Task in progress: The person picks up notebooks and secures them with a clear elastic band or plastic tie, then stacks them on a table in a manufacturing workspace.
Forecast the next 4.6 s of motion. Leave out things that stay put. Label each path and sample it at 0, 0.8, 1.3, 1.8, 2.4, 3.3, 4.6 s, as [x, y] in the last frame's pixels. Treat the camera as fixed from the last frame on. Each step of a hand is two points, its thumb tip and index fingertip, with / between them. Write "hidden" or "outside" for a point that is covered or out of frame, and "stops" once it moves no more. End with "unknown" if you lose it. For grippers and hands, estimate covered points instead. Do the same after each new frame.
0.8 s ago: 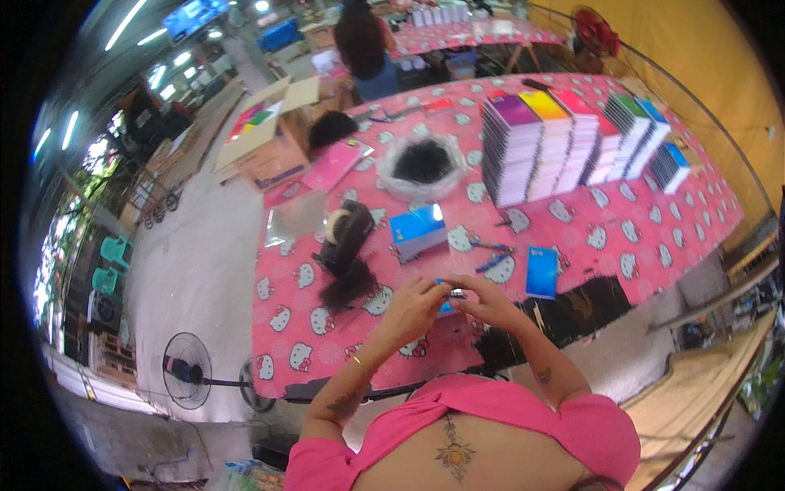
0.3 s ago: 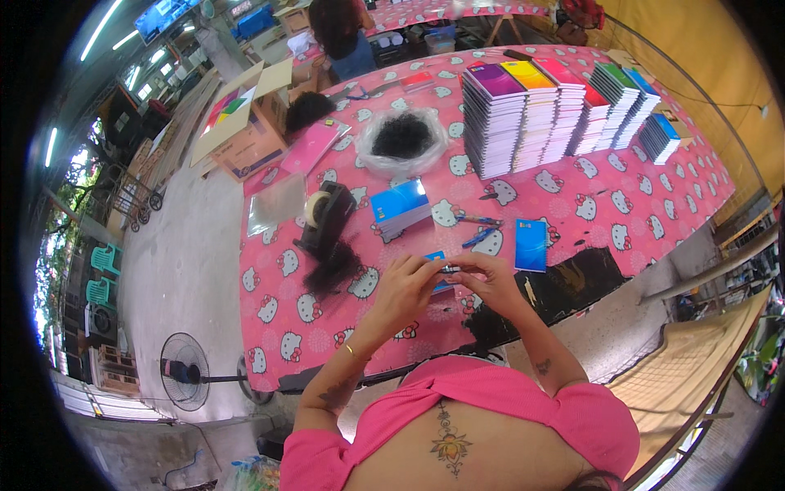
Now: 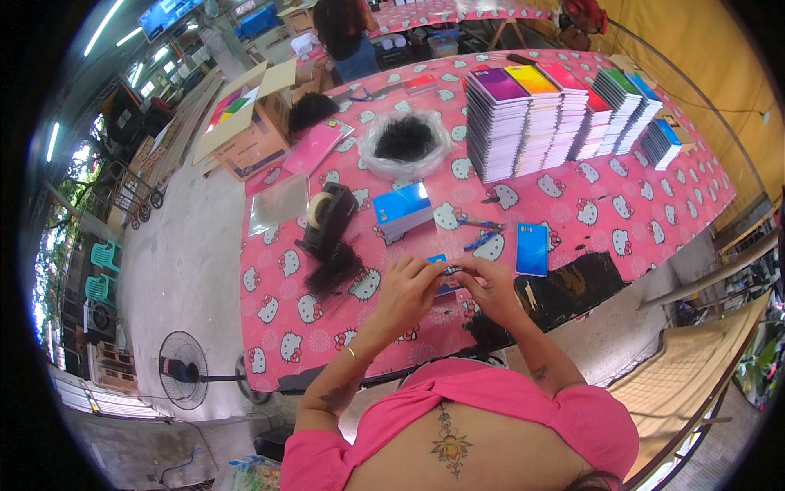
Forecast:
small blue notebook: [446, 274] [445, 272] [456, 268] [529, 245] stops
small blue notebook: hidden hidden hidden [423, 277] [424, 274] [431, 298] [428, 303]
left hand: [439, 280]/[446, 263] [443, 279]/[445, 266] [444, 275]/[444, 256] [427, 299]/[434, 283] [418, 298]/[426, 282] [423, 309]/[429, 290] [369, 283]/[364, 275]
right hand: [458, 276]/[454, 263] [460, 274]/[460, 263] [482, 258]/[483, 246] [510, 277]/[515, 264] [421, 259]/[424, 254] [446, 300]/[440, 278] [439, 315]/[434, 300]

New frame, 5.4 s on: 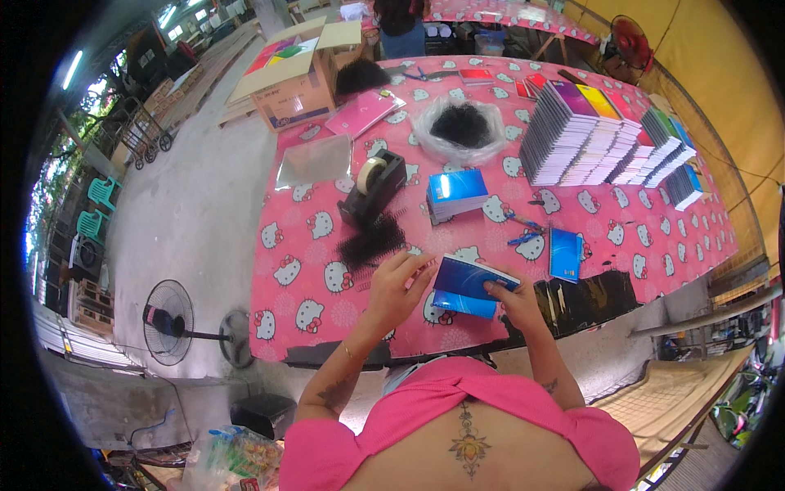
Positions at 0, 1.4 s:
left hand: [431, 270]/[432, 255] [443, 281]/[440, 267]

